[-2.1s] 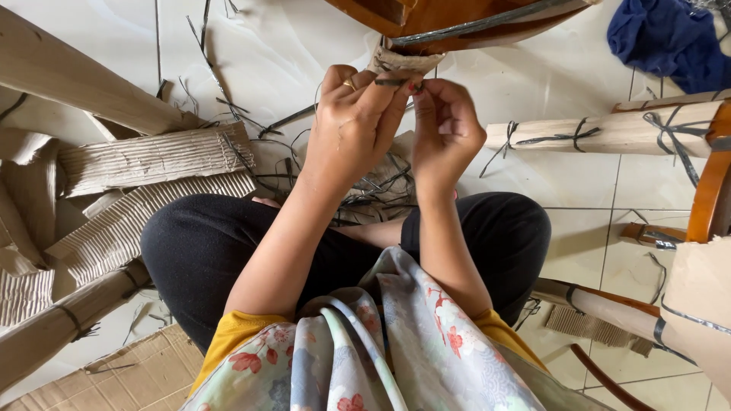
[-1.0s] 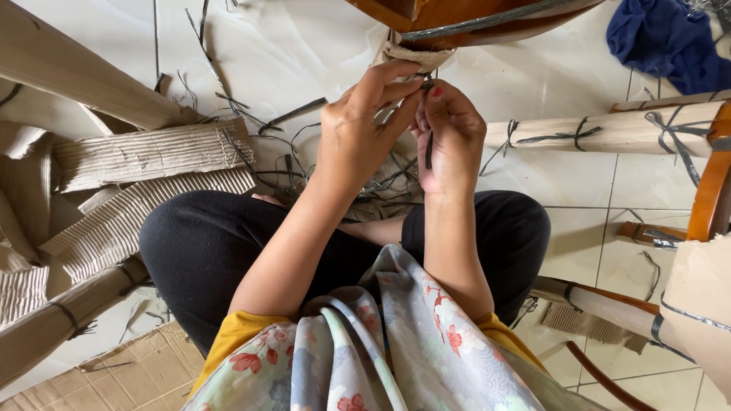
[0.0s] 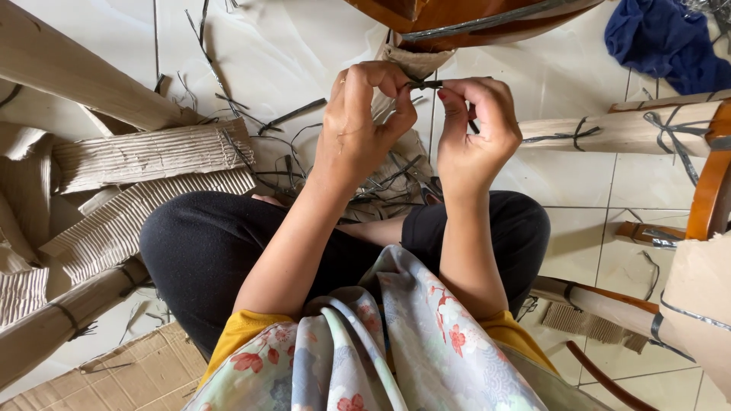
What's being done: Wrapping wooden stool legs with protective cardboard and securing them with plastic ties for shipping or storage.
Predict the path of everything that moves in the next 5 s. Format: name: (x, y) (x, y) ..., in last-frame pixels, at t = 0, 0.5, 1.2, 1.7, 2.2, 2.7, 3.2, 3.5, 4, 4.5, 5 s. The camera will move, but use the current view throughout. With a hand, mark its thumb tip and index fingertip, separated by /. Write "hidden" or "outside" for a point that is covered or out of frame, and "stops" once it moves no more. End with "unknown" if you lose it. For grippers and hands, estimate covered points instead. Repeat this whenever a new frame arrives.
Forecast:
wide black plastic tie: (425, 85) (424, 78) (413, 73) stops
thin black plastic tie: hidden hidden hidden (341, 150) (365, 156) (390, 201) (364, 185) (370, 187) (452, 123) (397, 103) (345, 89)
left hand: (404, 99)/(391, 84) (394, 102)/(388, 91) (331, 212)/(323, 207) (337, 211)/(328, 211) (364, 154)/(360, 161) (383, 194)/(383, 216) (318, 186)/(307, 196) (310, 200)/(306, 209) (339, 157)/(308, 113) (323, 95)/(340, 56) (325, 106)/(329, 104)
right hand: (443, 91)/(447, 87) (458, 74)/(457, 72) (393, 181)/(393, 177) (335, 152)/(340, 148) (365, 177)/(368, 176) (388, 200)/(382, 171) (395, 186)/(398, 189) (403, 181)/(405, 185) (477, 130)/(476, 130) (411, 87)/(406, 84) (391, 104)/(389, 100)

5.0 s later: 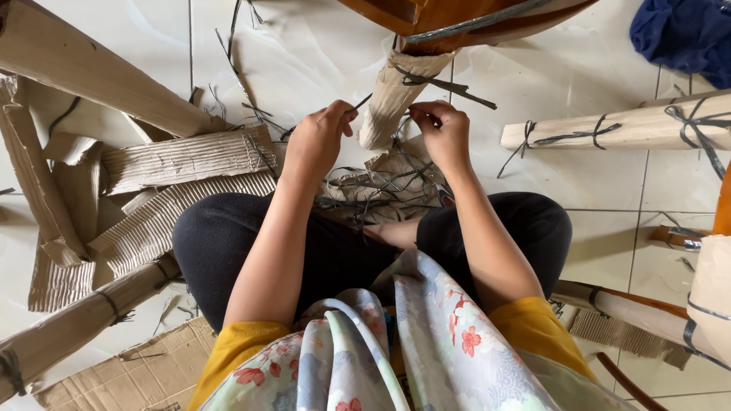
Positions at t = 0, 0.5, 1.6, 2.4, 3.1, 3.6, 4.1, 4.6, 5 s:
thin black plastic tie: (368, 100) (395, 140) (395, 136) (391, 139) (392, 130) (392, 117) (391, 115) (399, 114) (407, 112)
left hand: (349, 117)/(353, 115) (391, 144)/(383, 137) (389, 146)/(391, 127) (372, 124)/(379, 133) (349, 109)/(362, 124) (352, 114)/(360, 133) (374, 114)/(378, 133) (397, 123)/(396, 118) (402, 124)/(397, 117)
right hand: (412, 112)/(411, 109) (403, 152)/(404, 150) (399, 138)/(405, 137) (404, 156)/(399, 160) (422, 147)/(420, 158) (419, 114)/(416, 119) (415, 109)/(411, 115) (410, 108)/(414, 114) (422, 124)/(427, 129)

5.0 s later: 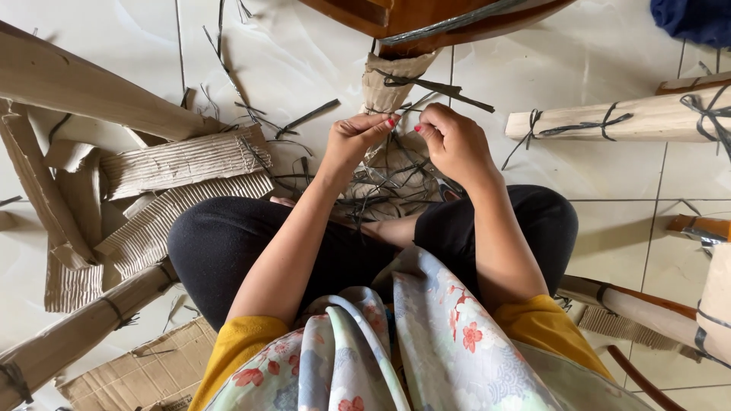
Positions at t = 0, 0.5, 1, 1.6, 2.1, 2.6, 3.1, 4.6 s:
thin black plastic tie: (402, 112) (397, 131) (388, 145) (391, 126) (391, 122) (394, 121) stops
right hand: (419, 125)/(424, 130) (381, 160)/(393, 167) (375, 164)/(376, 170) (395, 118)/(392, 118) (397, 124)/(391, 125) (401, 127)/(390, 119) (403, 122)/(395, 125) (400, 113)/(406, 106)

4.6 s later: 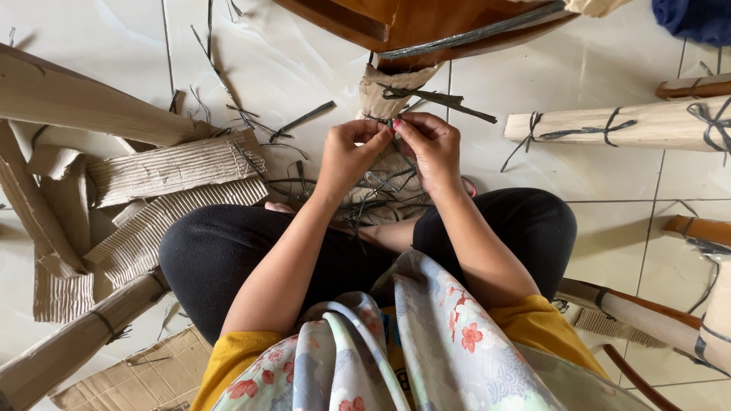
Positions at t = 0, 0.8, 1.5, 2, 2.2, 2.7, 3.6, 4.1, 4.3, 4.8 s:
thin black plastic tie: (389, 122) (390, 121) (390, 119) (390, 118) (390, 120) (388, 119) (395, 90) stops
left hand: (389, 136)/(387, 133) (380, 126)/(385, 126) (367, 136)/(368, 130) (366, 135)/(364, 128) (364, 134)/(364, 130) (361, 142)/(362, 136) (351, 186)/(356, 166) (352, 169)/(364, 151) (367, 169)/(372, 167) (368, 146)/(354, 117)
right hand: (393, 124)/(400, 116) (397, 127)/(401, 120) (412, 114)/(413, 112) (415, 94)/(416, 105) (416, 94)/(419, 97) (411, 122)/(413, 118) (383, 176)/(388, 177) (379, 172)/(386, 178) (391, 160)/(389, 163) (379, 143)/(396, 119)

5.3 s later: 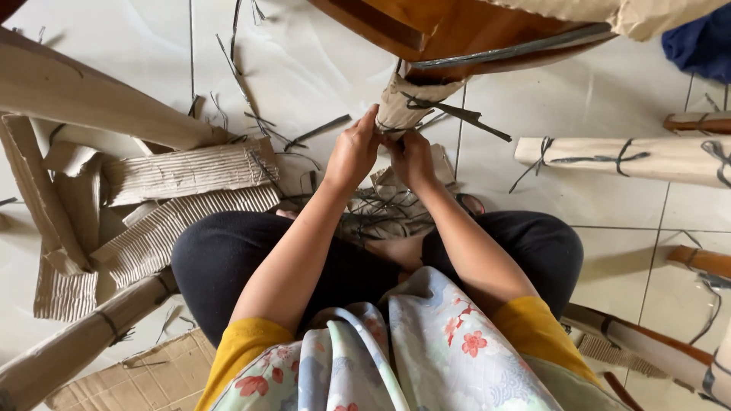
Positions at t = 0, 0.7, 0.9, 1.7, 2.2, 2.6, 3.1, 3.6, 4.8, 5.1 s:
long black plastic tie: hidden hidden hidden (387, 130) (457, 92) (417, 96) (369, 94) (372, 96) (397, 143) (392, 139)
left hand: (379, 139)/(376, 108) (381, 119)/(376, 84) (381, 113)/(376, 77) (365, 124)/(364, 118) (341, 120)/(324, 87) (358, 90)/(372, 55) (360, 98)/(359, 90) (351, 96)/(354, 97) (394, 157)/(396, 157) (386, 164)/(385, 165)
right hand: (382, 137)/(394, 145) (388, 120)/(392, 121) (385, 111)/(395, 102) (414, 145)/(406, 132) (476, 118)/(473, 114) (418, 97)/(414, 93) (415, 105)/(410, 101) (418, 106)/(415, 94) (402, 138)/(400, 138) (389, 144)/(390, 144)

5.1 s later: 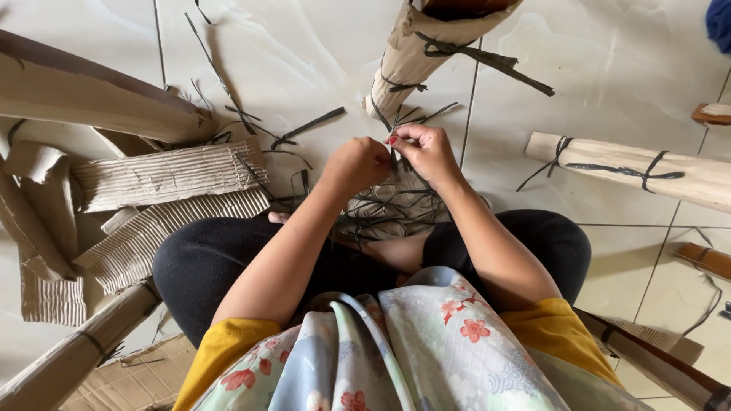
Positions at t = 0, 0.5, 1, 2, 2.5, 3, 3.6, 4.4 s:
long black plastic tie: (392, 136) (389, 128) (386, 124) (375, 124) (379, 116) (381, 113) (389, 112) (392, 116)
left hand: (385, 162)/(383, 163) (378, 134)/(379, 131) (382, 126)/(381, 128) (354, 103)/(365, 119) (333, 95)/(346, 109) (327, 159)/(316, 150) (372, 109)/(382, 125) (385, 122)/(383, 125)
right hand: (389, 142)/(389, 142) (394, 131)/(395, 132) (383, 134)/(388, 127) (390, 151)/(382, 159) (422, 140)/(403, 138) (405, 124)/(402, 128) (408, 125)/(404, 127) (404, 109)/(400, 116)

